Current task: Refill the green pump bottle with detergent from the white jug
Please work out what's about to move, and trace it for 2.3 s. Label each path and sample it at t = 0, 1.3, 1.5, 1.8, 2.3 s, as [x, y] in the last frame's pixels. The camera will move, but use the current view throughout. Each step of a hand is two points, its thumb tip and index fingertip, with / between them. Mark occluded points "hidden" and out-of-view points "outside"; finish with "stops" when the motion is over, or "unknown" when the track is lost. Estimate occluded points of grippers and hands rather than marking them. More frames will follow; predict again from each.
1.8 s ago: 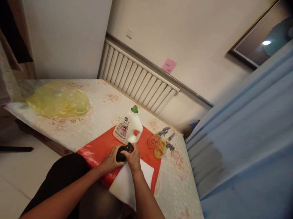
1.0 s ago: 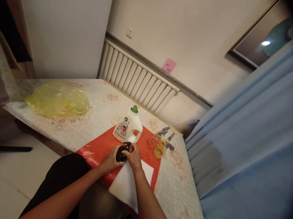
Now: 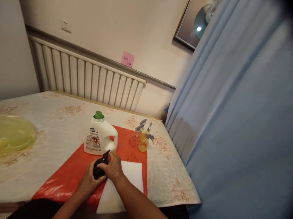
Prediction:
dark green round bottle: [99, 169] [100, 167] [103, 162] [123, 152] [135, 144]
black pump head: [106, 156] [103, 154] [105, 148] [125, 140] [137, 136]
left hand: [105, 173]/[98, 159] [104, 170]/[98, 157] [107, 165]/[101, 151] [126, 156]/[121, 144] [138, 148]/[133, 139]
right hand: [98, 165]/[104, 157] [123, 170]/[122, 163] [131, 175]/[128, 170] [131, 176]/[127, 172] [131, 176]/[128, 173]

